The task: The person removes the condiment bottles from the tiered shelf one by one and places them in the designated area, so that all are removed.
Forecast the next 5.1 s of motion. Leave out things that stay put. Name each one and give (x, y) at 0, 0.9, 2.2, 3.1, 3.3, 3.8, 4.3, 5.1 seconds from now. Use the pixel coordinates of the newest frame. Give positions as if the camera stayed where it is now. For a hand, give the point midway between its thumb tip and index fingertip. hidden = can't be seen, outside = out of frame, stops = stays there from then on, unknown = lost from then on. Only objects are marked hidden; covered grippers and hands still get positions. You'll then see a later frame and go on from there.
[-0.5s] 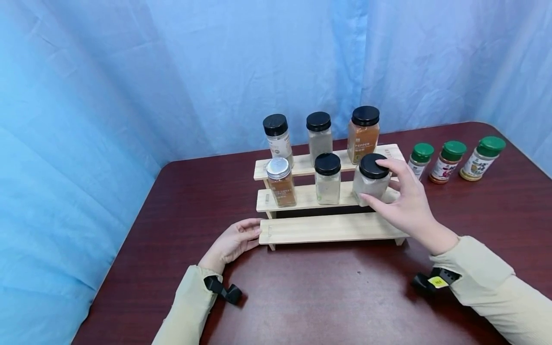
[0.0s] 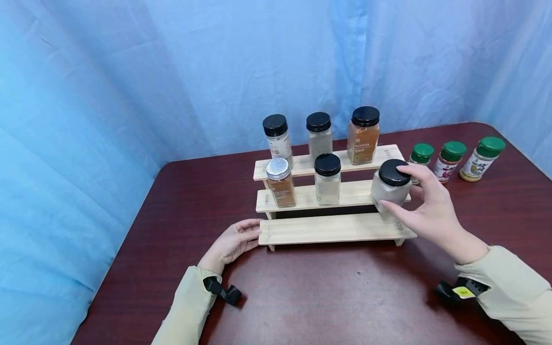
black-lidded square jar of grey powder: (390, 188) (427, 187) (433, 190) (430, 186) stops
right hand: (391, 183) (433, 183) (436, 184) (435, 183) (435, 183) (434, 182) (434, 182) (434, 175)

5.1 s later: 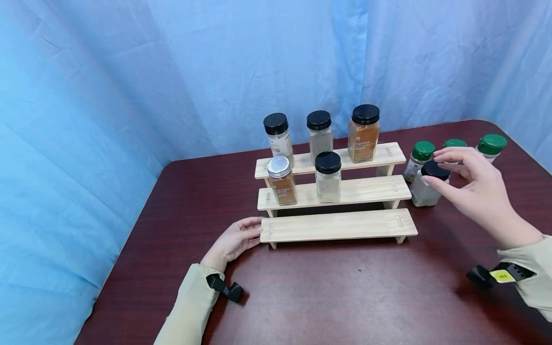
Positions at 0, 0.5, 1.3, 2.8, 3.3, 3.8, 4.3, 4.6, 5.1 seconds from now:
black-lidded square jar of cream powder: (328, 177) (328, 177) (328, 177) (328, 177) (328, 177) (328, 177) (332, 179) (338, 182) (356, 192)
right hand: (434, 173) (400, 171) (342, 175) (335, 176) (335, 175) (336, 175) (339, 176) (346, 181) (362, 190)

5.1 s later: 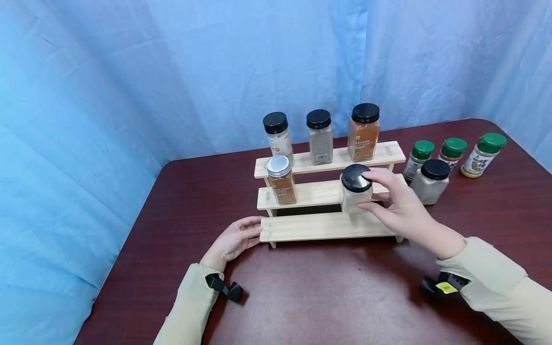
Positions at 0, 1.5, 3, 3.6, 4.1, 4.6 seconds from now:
black-lidded square jar of cream powder: (356, 191) (444, 207) (470, 187) (465, 180) stops
right hand: (362, 189) (461, 205) (487, 182) (480, 174) (475, 170) (476, 171)

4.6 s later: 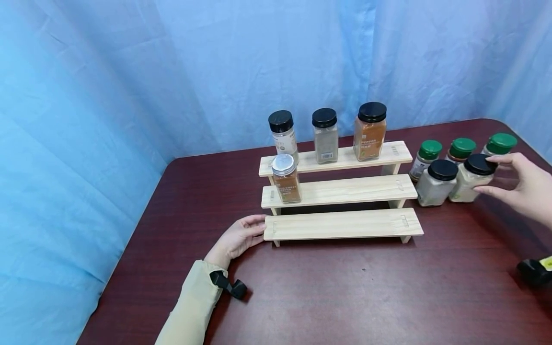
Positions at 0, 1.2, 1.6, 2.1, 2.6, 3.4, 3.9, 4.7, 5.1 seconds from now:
right hand: (484, 172) (423, 171) (370, 173) (320, 174) (299, 174) (291, 179) (292, 178) (292, 178) (297, 178)

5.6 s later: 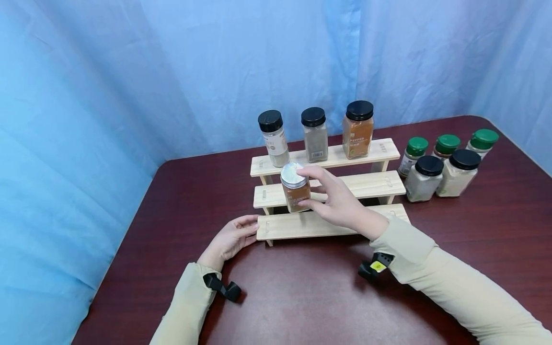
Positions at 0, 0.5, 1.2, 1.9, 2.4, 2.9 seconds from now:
silver-lidded jar of brown spice: (296, 188) (317, 197) (372, 197) (471, 202) (507, 189) (507, 185)
right hand: (303, 188) (324, 197) (382, 197) (479, 192) (510, 175) (513, 170)

